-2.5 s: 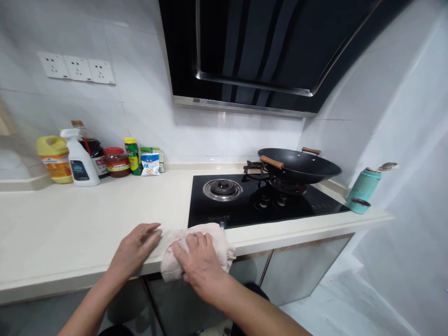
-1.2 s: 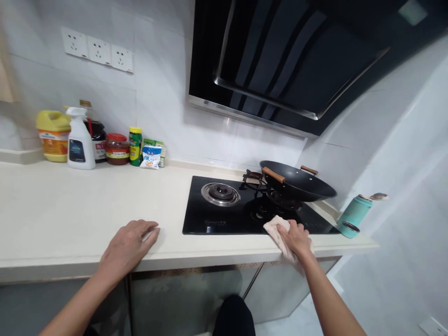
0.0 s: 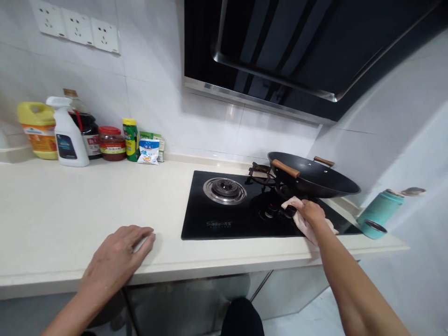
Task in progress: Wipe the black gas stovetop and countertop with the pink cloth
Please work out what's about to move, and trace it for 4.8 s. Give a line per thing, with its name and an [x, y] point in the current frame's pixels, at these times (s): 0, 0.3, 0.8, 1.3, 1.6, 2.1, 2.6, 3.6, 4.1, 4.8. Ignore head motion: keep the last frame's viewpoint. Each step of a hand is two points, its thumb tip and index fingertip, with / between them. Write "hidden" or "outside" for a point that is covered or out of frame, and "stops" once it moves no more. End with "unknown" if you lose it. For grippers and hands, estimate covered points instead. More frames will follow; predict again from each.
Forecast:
pink cloth: [305, 219] [291, 207] [282, 205] [277, 210] [279, 210] [297, 228] [298, 210] [267, 195] [256, 202] [267, 231]
right hand: [293, 201]/[300, 207] [282, 197]/[284, 202] [273, 198]/[270, 202] [284, 225]/[288, 229] [277, 224]/[282, 214] [302, 232]/[296, 224] [301, 211]/[294, 206] [262, 195]/[256, 193] [242, 203]/[246, 205] [264, 224]/[274, 236]

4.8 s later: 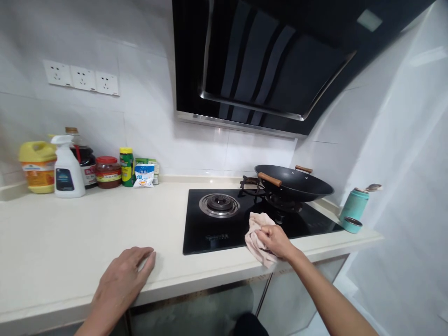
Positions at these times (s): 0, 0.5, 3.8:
pink cloth: [261, 238] [284, 234] hidden
right hand: [258, 231]/[268, 242] [282, 231]/[280, 224] unknown

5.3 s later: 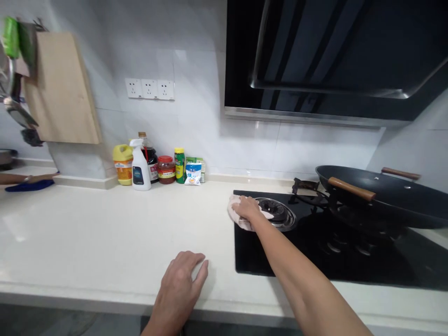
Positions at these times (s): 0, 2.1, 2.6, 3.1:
pink cloth: [242, 212] hidden [273, 193] [256, 194]
left hand: [204, 263]/[205, 263] [288, 300]/[295, 290] [295, 301]/[296, 290] [293, 303]/[297, 292]

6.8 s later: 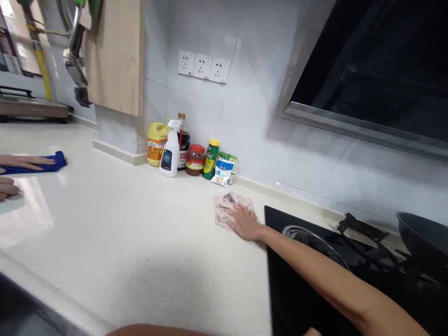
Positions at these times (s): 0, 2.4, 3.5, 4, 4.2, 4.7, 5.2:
pink cloth: [232, 211] [331, 333] outside stops

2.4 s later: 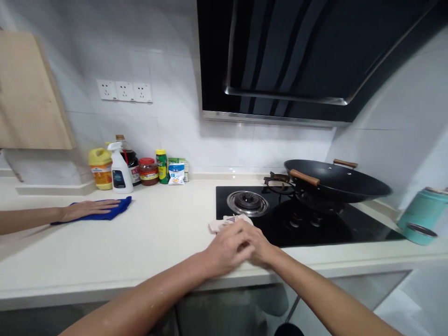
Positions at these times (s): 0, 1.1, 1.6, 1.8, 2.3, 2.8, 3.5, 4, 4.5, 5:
pink cloth: [230, 224] [247, 238] [246, 239] [245, 239] [245, 239] [246, 239] [241, 239] [246, 239] [213, 253] [119, 270]
left hand: [253, 248]/[254, 245] [262, 236]/[252, 221] [261, 235]/[251, 222] [261, 235]/[250, 221] [260, 234]/[250, 222] [260, 234]/[250, 222] [256, 234]/[250, 225] [280, 252]/[266, 230] [237, 254]/[229, 232] [147, 251]/[141, 238]

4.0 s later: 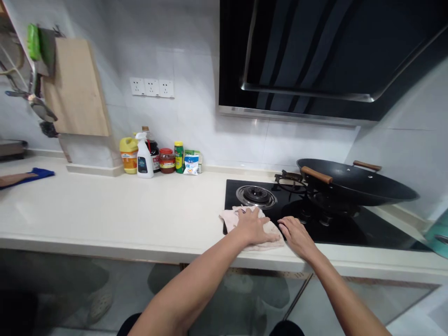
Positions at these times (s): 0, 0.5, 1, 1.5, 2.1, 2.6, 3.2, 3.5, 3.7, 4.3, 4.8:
pink cloth: [251, 228] [219, 235] [140, 237] [219, 222] [274, 224] [285, 251] [204, 249] [251, 248] [295, 251] [321, 254] [338, 250]
left hand: [282, 242]/[271, 222] [241, 238]/[234, 219] [163, 225]/[158, 215] [222, 210]/[223, 209] [303, 236]/[291, 216] [306, 268]/[305, 254] [220, 251]/[224, 240] [270, 259]/[271, 244] [323, 275]/[318, 251] [286, 263]/[290, 239] [195, 233]/[194, 226]
right hand: [281, 227]/[277, 225] [282, 228]/[278, 225] [299, 236]/[294, 232] [304, 238]/[300, 238] [310, 231]/[307, 229] [316, 230]/[310, 230] [358, 245]/[345, 242] [382, 293]/[367, 290] [364, 301]/[356, 290] [298, 250]/[301, 234] [311, 240]/[311, 230]

